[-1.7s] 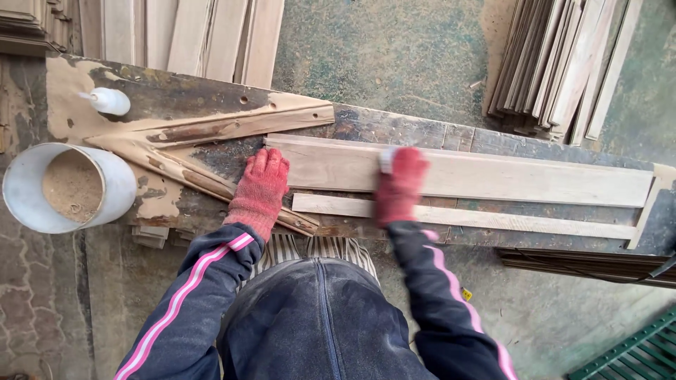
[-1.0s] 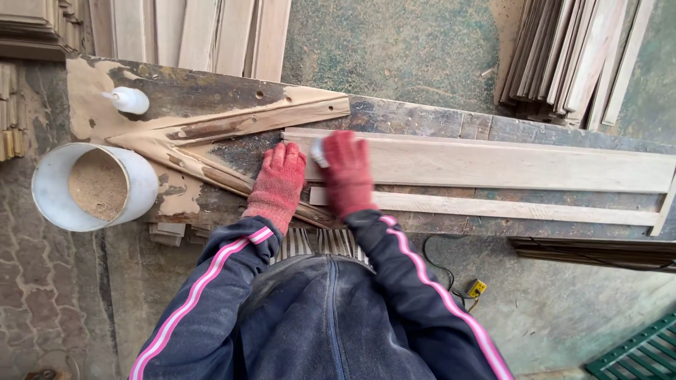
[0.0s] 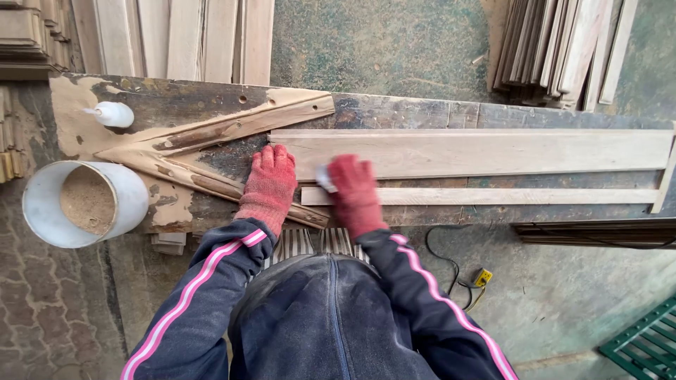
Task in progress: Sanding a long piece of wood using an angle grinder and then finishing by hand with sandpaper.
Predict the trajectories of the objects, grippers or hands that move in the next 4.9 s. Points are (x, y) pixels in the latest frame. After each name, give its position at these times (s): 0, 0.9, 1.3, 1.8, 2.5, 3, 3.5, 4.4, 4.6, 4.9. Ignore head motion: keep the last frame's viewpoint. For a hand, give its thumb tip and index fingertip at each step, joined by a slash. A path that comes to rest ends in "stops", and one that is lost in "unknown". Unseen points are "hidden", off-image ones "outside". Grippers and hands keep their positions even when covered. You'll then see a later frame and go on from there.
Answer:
long wide pale wooden plank: (469, 152) (457, 159) (465, 157) (463, 157) (464, 156) (455, 156) (463, 150) (444, 158) (442, 158) (460, 158)
small folded white sandpaper: (326, 177) (304, 176) (385, 163) (395, 157) (364, 145) (504, 139) (457, 163) (311, 180) (350, 172) (317, 164)
right hand: (334, 192)/(335, 166) (309, 203)/(316, 166) (360, 198)/(381, 156) (365, 195)/(390, 149) (347, 182)/(371, 135) (471, 150)/(503, 133) (432, 195)/(453, 161) (346, 222)/(321, 179) (371, 213)/(354, 174) (328, 203)/(325, 166)

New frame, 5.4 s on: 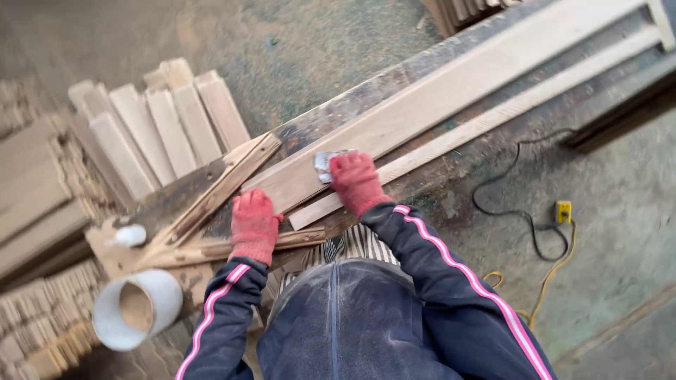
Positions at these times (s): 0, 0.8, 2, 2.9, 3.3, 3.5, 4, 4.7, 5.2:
long wide pale wooden plank: (433, 99) (407, 121) (426, 117) (417, 129) (418, 131) (416, 132) (419, 132) (411, 132) (403, 147)
small folded white sandpaper: (328, 166) (426, 134) (363, 167) (326, 198) (378, 158) (353, 173) (399, 143) (341, 206) (329, 208)
left hand: (282, 219)/(265, 204) (287, 219)/(269, 181) (286, 230)/(268, 189) (287, 237)/(271, 197) (286, 237)/(271, 194) (287, 237)/(271, 195) (288, 238)/(274, 197) (291, 237)/(277, 195) (295, 241)/(279, 196)
right hand: (332, 183)/(332, 161) (414, 149)/(416, 143) (370, 176)/(366, 163) (347, 194)/(340, 192) (373, 171)/(371, 161) (358, 186)/(356, 175) (394, 131)/(412, 135) (335, 194)/(356, 195) (318, 208)/(330, 190)

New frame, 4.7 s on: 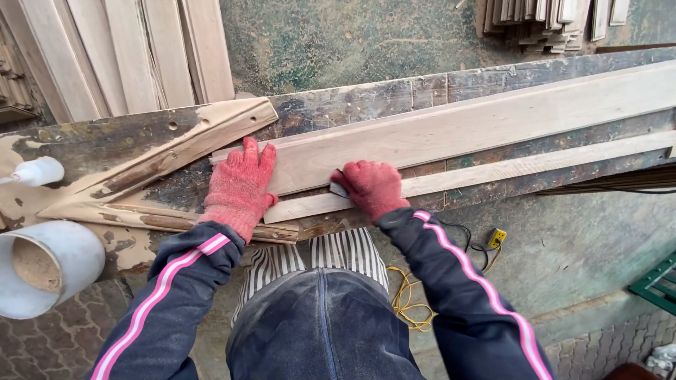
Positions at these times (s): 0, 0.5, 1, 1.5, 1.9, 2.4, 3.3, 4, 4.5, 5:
long wide pale wooden plank: (448, 131) (436, 148) (425, 152) (415, 154) (404, 157) (395, 163) (413, 155) (422, 143) (436, 154) (438, 144)
small folded white sandpaper: (339, 185) (326, 184) (326, 193) (341, 189) (347, 187) (328, 195) (274, 207) (284, 182) (291, 167) (430, 123)
left hand: (272, 201)/(268, 147) (274, 205)/(271, 150) (264, 203)/(220, 164) (251, 204)/(223, 171) (248, 199)/(228, 177) (248, 202)/(231, 176) (250, 203)/(231, 176) (245, 203)/(225, 174) (242, 195)/(225, 178) (232, 213)/(211, 187)
right hand: (337, 170)/(359, 178) (314, 181)/(334, 165) (316, 189)/(333, 171) (325, 184)/(343, 164) (327, 182)/(344, 163) (312, 186)/(330, 170) (268, 201)/(278, 182) (270, 176)/(285, 157) (287, 154)/(301, 140) (439, 104)/(442, 104)

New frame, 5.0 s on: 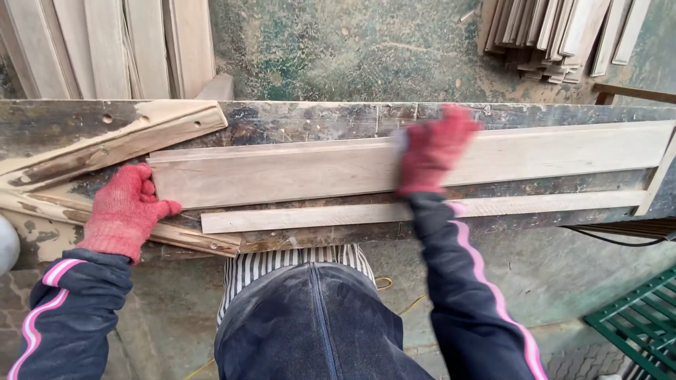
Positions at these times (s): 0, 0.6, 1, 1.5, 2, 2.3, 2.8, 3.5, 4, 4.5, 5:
long wide pale wooden plank: (410, 164) (419, 156) (422, 151) (426, 170) (389, 174) (377, 177) (379, 178) (409, 164) (384, 167) (399, 169) (430, 206)
small folded white sandpaper: (399, 142) (427, 136) (407, 150) (267, 203) (335, 209) (360, 213) (355, 213) (469, 159) (496, 147) (371, 198) (492, 226)
left hand: (175, 208)/(154, 177) (181, 208)/(159, 174) (175, 206)/(154, 161) (179, 209)/(150, 161) (202, 209)/(148, 168) (206, 207)/(157, 169) (211, 208)/(163, 169) (207, 210)/(158, 171) (174, 219)/(146, 202) (172, 207)/(140, 198) (137, 158)/(158, 154)
right hand: (412, 124)/(414, 125) (432, 136)/(439, 140) (420, 139)/(432, 125) (270, 187)/(265, 167) (331, 195)/(325, 181) (345, 205)/(352, 192) (337, 204)/(348, 189) (467, 148)/(479, 148) (508, 146)/(511, 156) (377, 184)/(391, 172) (524, 219)/(526, 228)

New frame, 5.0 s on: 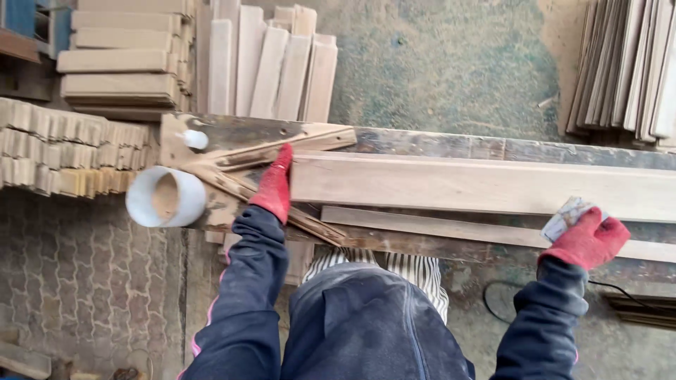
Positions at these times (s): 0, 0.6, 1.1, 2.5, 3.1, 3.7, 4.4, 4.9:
long wide pale wooden plank: (496, 187) (448, 226) (433, 257) (426, 253) (443, 254) (457, 244) (458, 241) (454, 246)
small folded white sandpaper: (566, 220) (488, 210) hidden (345, 208) (293, 200) (236, 207) (412, 210) (224, 217)
left hand: (287, 154)/(292, 162) (217, 153)/(270, 145) (201, 163)/(262, 154) (198, 175)/(265, 165) (193, 184)/(256, 162) (214, 182)/(268, 160) (200, 180)/(266, 159) (189, 184)/(256, 166)
right hand: (597, 207)/(602, 217) (465, 207)/(494, 200) (245, 258)/(265, 201) (316, 240)/(329, 202) (229, 264)/(268, 194) (206, 272)/(236, 199) (354, 233)/(399, 189) (178, 313)/(209, 215)

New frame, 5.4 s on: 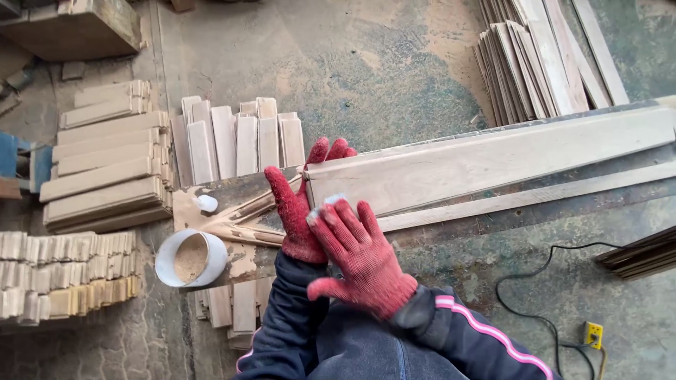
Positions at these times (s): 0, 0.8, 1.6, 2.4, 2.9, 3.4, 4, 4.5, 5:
long wide pale wooden plank: (486, 159) (483, 157) (490, 147) (494, 144) (487, 146) (493, 147) (483, 154) (482, 154) (489, 151)
small folded white sandpaper: (327, 208) (321, 199) (441, 165) (434, 176) (438, 178) (359, 195) (406, 189) (410, 188) (349, 204)
right hand: (301, 289)/(312, 215) (296, 296)/(303, 209) (393, 222)/(417, 169) (415, 206)/(410, 185) (411, 210)/(408, 189) (354, 222)/(346, 203) (380, 226)/(375, 204) (381, 224)/(378, 201) (342, 238)/(337, 212)

